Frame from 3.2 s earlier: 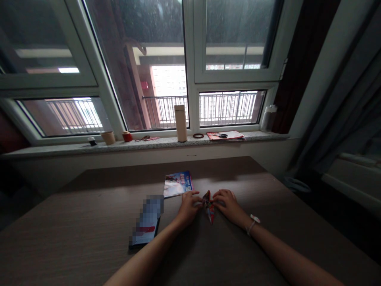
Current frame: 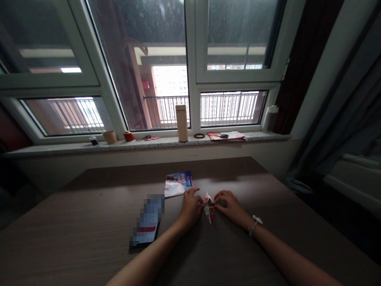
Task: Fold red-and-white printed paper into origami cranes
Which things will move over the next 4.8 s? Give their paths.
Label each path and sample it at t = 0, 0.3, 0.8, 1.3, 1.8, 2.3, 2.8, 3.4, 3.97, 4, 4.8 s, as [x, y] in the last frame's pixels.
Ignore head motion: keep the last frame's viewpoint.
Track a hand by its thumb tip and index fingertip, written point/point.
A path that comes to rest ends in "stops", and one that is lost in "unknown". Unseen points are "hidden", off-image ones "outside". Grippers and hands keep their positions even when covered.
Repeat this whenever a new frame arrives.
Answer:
red-and-white folded origami paper: [209, 207] [210, 207] [211, 208] [210, 210] [210, 211] [210, 212] stops
left hand: [201, 205]/[204, 205] [202, 204]/[204, 204] [205, 204]/[206, 202] [205, 203]/[206, 202] [205, 202]/[206, 200] [206, 201]/[206, 200] stops

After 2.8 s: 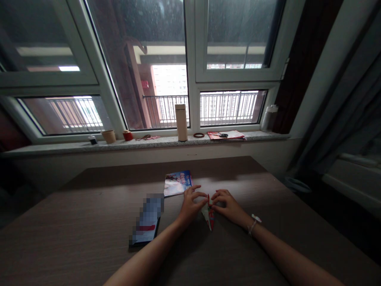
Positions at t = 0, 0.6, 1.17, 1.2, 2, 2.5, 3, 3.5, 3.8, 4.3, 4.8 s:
red-and-white folded origami paper: [209, 212] [209, 213] [208, 213] [208, 213] [209, 214] [209, 213] [210, 202] [210, 204] stops
right hand: [212, 207]/[212, 208] [212, 208]/[212, 209] [211, 207]/[211, 207] [211, 207]/[211, 207] [211, 207]/[210, 207] [211, 207]/[212, 207] [216, 198]/[215, 200] [214, 206]/[214, 206] [213, 203]/[213, 202] [210, 202]/[212, 201] [209, 203]/[211, 199]

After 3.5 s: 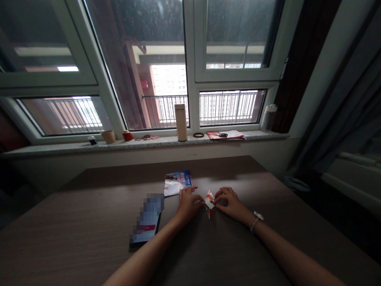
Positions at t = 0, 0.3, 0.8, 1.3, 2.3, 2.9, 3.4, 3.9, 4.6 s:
left hand: [203, 203]/[204, 202] [204, 205]/[206, 202] [208, 202]/[209, 200] [209, 203]/[208, 199] [204, 204]/[206, 199] [203, 202]/[204, 201] [205, 206]/[204, 201] [209, 214]/[204, 202] [208, 217]/[204, 202]
right hand: [215, 205]/[214, 205] [213, 202]/[213, 202] [210, 202]/[213, 200] [210, 202]/[212, 199] [214, 201]/[212, 198] [213, 201]/[211, 199] [213, 205]/[211, 200] [212, 212]/[211, 201] [213, 218]/[211, 200]

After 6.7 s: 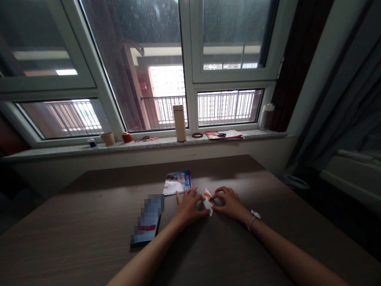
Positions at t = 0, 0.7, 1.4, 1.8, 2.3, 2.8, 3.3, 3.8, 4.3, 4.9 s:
left hand: [208, 214]/[204, 201] [206, 210]/[203, 201] [205, 210]/[204, 201] [205, 209]/[203, 201] [204, 209]/[203, 200] [204, 206]/[203, 201] [203, 200]/[203, 201] stops
right hand: [213, 208]/[211, 200] [212, 218]/[211, 200] [209, 202]/[212, 200] [210, 214]/[212, 201] [211, 221]/[211, 200] [214, 207]/[211, 200] [215, 200]/[212, 200] [214, 198]/[214, 200] stops

